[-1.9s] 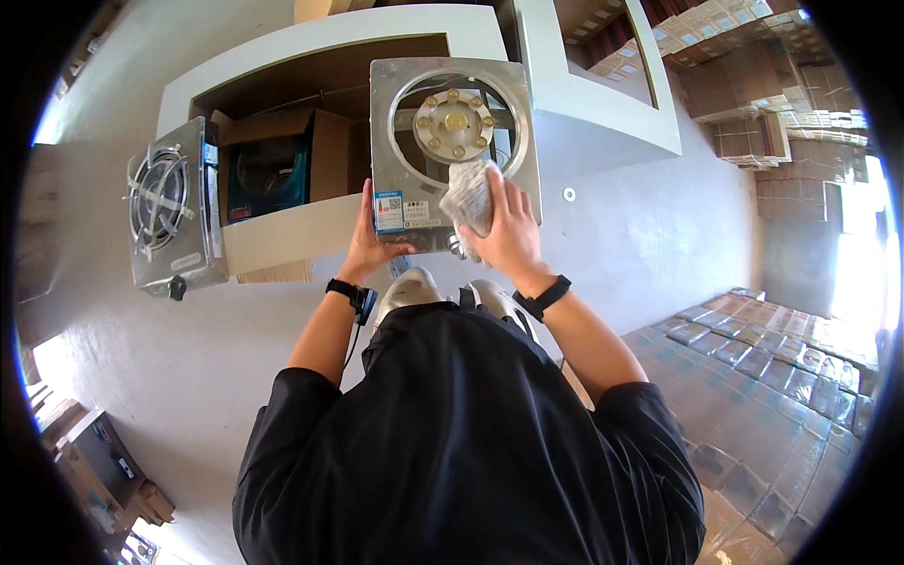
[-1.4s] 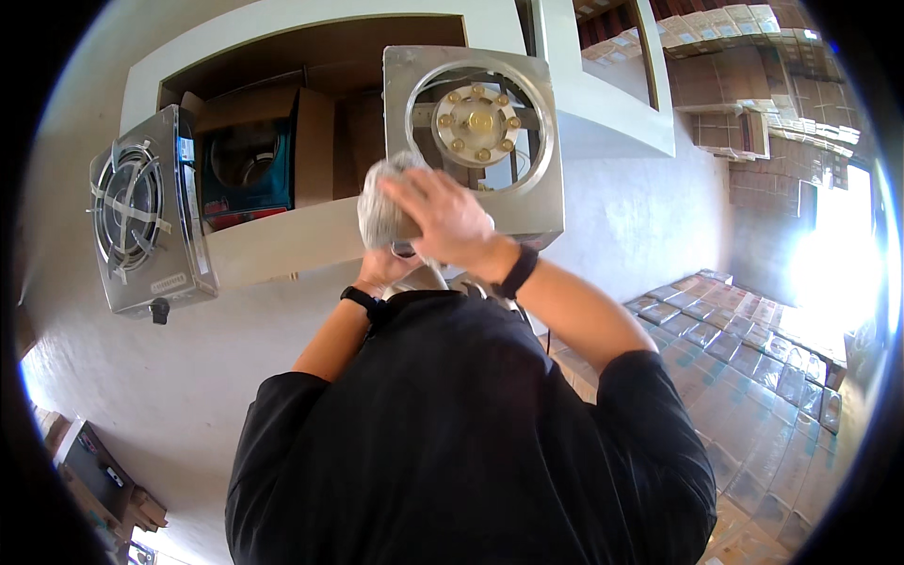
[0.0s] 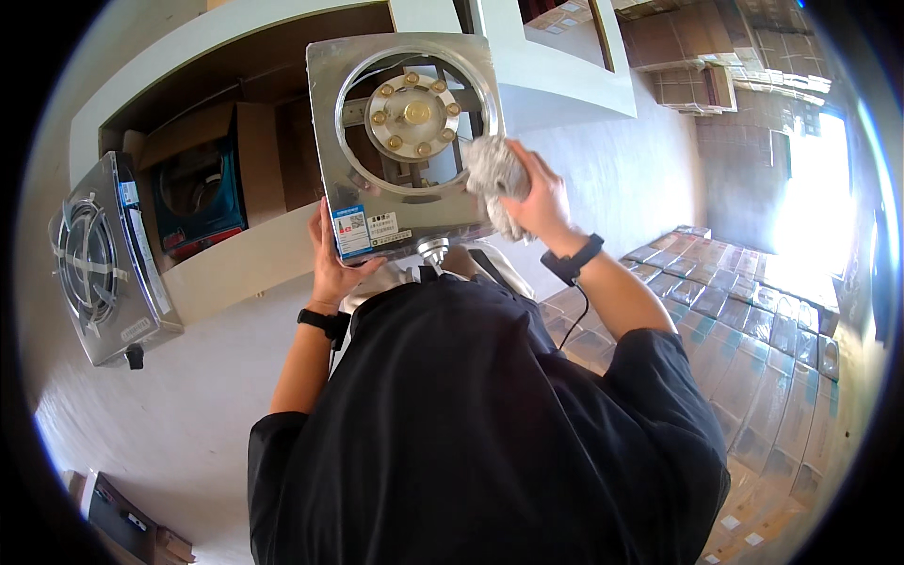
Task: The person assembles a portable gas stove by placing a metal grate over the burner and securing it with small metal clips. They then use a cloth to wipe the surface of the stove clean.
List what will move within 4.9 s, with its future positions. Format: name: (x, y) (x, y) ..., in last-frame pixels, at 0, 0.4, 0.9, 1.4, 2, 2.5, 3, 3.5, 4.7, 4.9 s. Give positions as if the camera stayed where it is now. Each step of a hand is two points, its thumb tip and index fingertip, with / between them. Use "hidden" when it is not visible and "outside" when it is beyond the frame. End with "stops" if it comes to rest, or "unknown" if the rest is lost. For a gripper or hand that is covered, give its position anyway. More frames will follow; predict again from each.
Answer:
grey cleaning cloth: (496, 177) (466, 65) (454, 79) (360, 47) (274, 204) (397, 54) (418, 66) (344, 106) (489, 51) (510, 33)
left hand: (385, 261)/(325, 198) (366, 270)/(314, 217) (376, 199)/(310, 241) (400, 195)/(339, 216) (397, 200)/(337, 221) (392, 203)/(334, 223) (391, 208)/(333, 222) (395, 202)/(340, 221) (400, 188)/(358, 179) (409, 173)/(368, 166)
right hand: (502, 192)/(508, 139) (472, 75)/(470, 28) (465, 89)/(452, 37) (362, 51)/(347, 7) (297, 188)/(270, 181) (409, 55)/(377, 21) (432, 71)/(400, 40) (328, 139)/(310, 155) (499, 55)/(488, 8) (514, 36)/outside

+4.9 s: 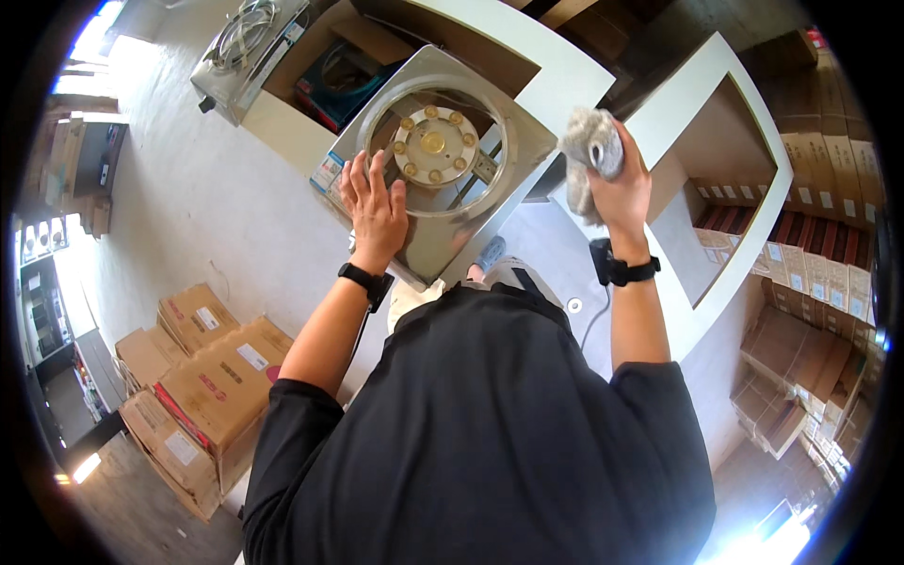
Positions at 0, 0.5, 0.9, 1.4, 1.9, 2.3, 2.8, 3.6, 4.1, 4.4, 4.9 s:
grey cleaning cloth: (589, 157) (613, 211) (610, 212) (613, 213) (615, 213) (613, 213) (616, 213) (403, 184) (388, 237) (413, 280) (470, 377)
left hand: (407, 185)/(382, 150) (450, 183)/(456, 107) (442, 175)/(451, 109) (393, 137)/(394, 114) (425, 223)/(427, 215) (442, 231)/(427, 213) (454, 261)/(428, 236) (352, 185)/(370, 139) (340, 278)/(343, 258) (378, 315)/(387, 317) (431, 406)/(457, 407)
right hand: (594, 164)/(613, 121) (612, 216)/(643, 197) (609, 216)/(642, 199) (611, 216)/(643, 198) (613, 214)/(645, 199) (612, 215)/(644, 199) (616, 214)/(646, 196) (499, 169)/(473, 139) (438, 202)/(448, 194) (444, 267)/(436, 262) (470, 377)/(478, 339)

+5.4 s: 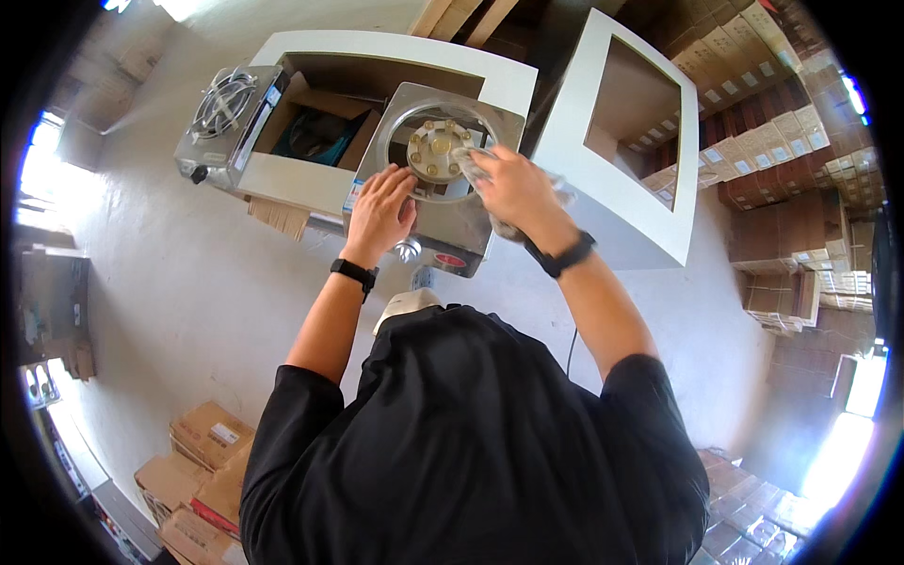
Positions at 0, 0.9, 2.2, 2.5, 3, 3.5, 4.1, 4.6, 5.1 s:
grey cleaning cloth: (506, 194) (501, 151) (490, 203) (500, 180) (500, 206) (511, 199) (513, 204) (522, 199) (522, 205)
left hand: (414, 203)/(417, 177) (427, 194)/(420, 153) (425, 205)/(417, 149) (427, 206)/(415, 148) (423, 204)/(426, 157) (437, 211)/(431, 161) stops
right hand: (485, 183)/(478, 156) (456, 161)/(453, 155) (429, 199)/(428, 188) (430, 202)/(431, 198) (438, 214)/(437, 202) (455, 208)/(448, 197) (458, 196)/(455, 181) (467, 216)/(463, 210) (461, 220)/(455, 211)

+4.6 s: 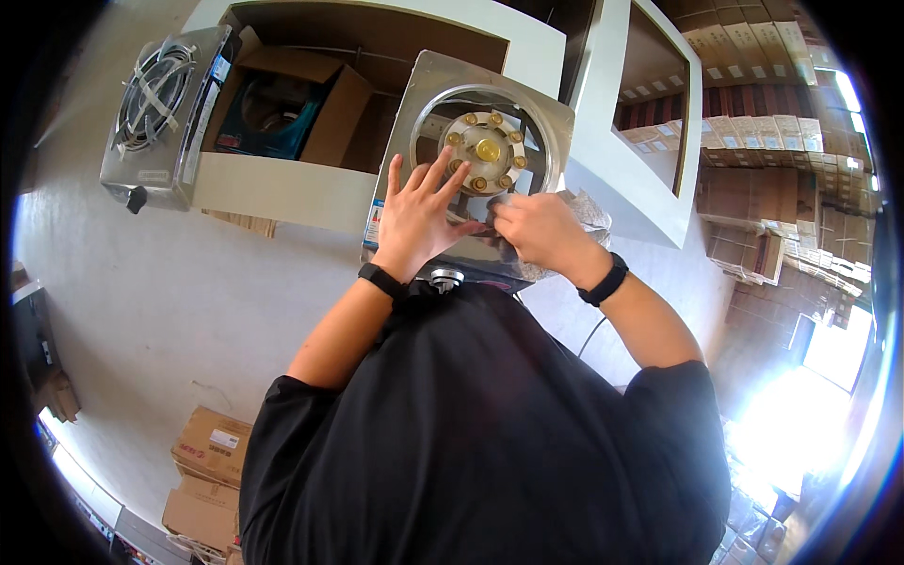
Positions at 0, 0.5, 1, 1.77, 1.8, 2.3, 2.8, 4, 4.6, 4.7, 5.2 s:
grey cleaning cloth: (576, 220) (575, 226) (569, 230) (568, 234) (567, 234) (585, 212) (562, 221) (586, 114) (567, 120) (563, 120) (564, 90)
right hand: (511, 234)/(505, 225) (502, 237)/(497, 226) (499, 223)/(497, 214) (496, 228)/(498, 216) (496, 228)/(498, 216) (528, 201)/(521, 191) (535, 189)/(530, 180) (534, 125)/(520, 125) (520, 119)/(498, 110) (509, 127)/(491, 123) (510, 100)/(495, 97)

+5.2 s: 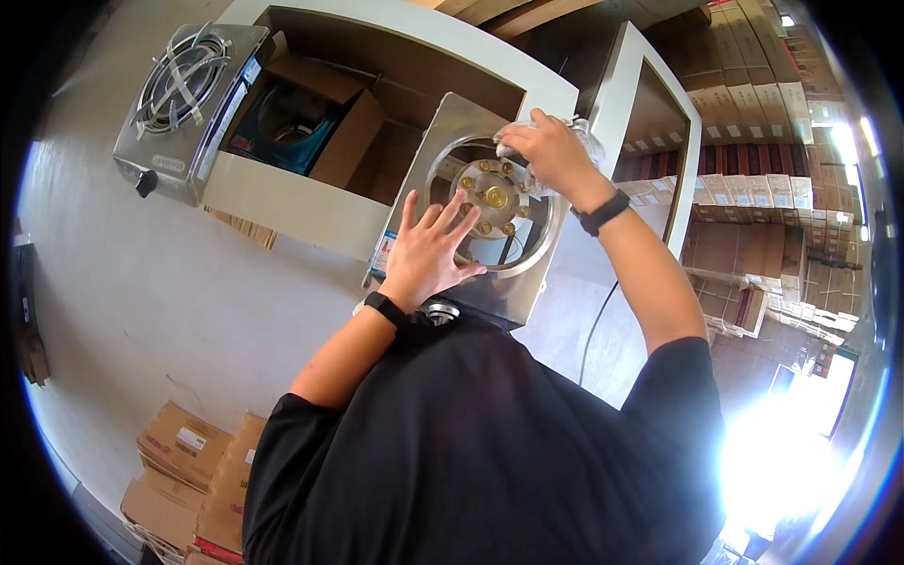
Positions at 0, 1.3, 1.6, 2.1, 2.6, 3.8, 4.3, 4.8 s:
grey cleaning cloth: (572, 147) (517, 245) (505, 229) (520, 270) (493, 263) (472, 235) (498, 173) (520, 182)
left hand: (479, 267)/(477, 210) (476, 265)/(472, 220) (474, 266)/(470, 225) (474, 263)/(474, 220) (464, 263)/(470, 221) (468, 259)/(462, 232) (474, 266)/(472, 230) (472, 262)/(472, 230)
right hand: (522, 151)/(508, 146) (515, 181)/(515, 173) (487, 210)/(479, 179) (516, 243)/(499, 224) (495, 211)/(498, 204) (479, 255)/(477, 206) (514, 152)/(497, 159) (562, 175)/(545, 156)

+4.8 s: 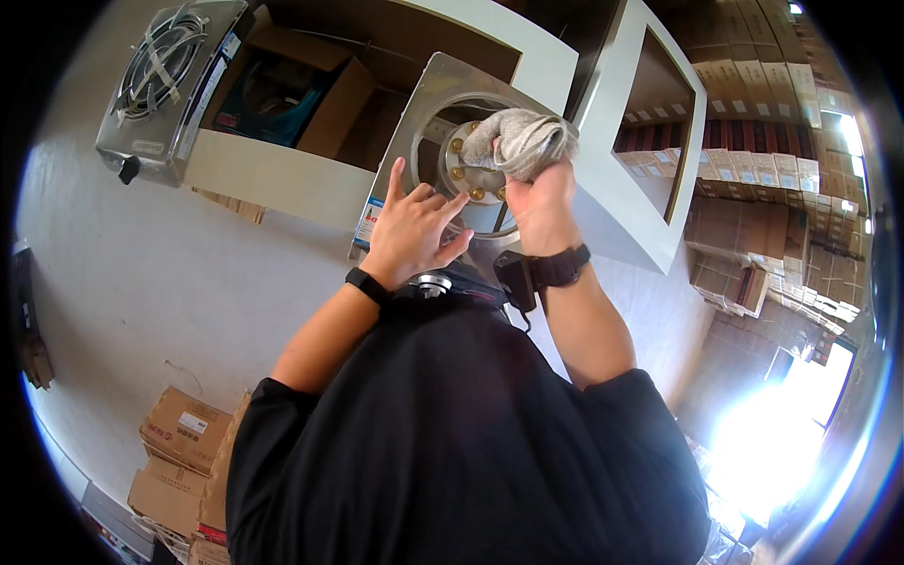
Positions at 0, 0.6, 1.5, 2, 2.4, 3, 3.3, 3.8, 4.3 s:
grey cleaning cloth: (516, 145) (496, 136) (593, 213) (555, 197) (511, 158) (508, 235) (528, 260) (590, 303) (596, 293)
left hand: (464, 231)/(464, 196) (466, 232)/(462, 198) (455, 225)/(461, 194) (486, 254)/(493, 182) (477, 156)/(479, 126) (428, 217)/(451, 148) (463, 293)/(472, 195) (578, 305)/(585, 284) (457, 331)/(444, 327)
right hand: (561, 139)/(542, 119) (493, 133)/(501, 123) (585, 239)/(605, 197) (578, 204)/(557, 182) (508, 243)/(522, 205) (571, 264)/(581, 203) (573, 277)/(586, 239) (595, 295)/(608, 264) (588, 286)/(600, 261)

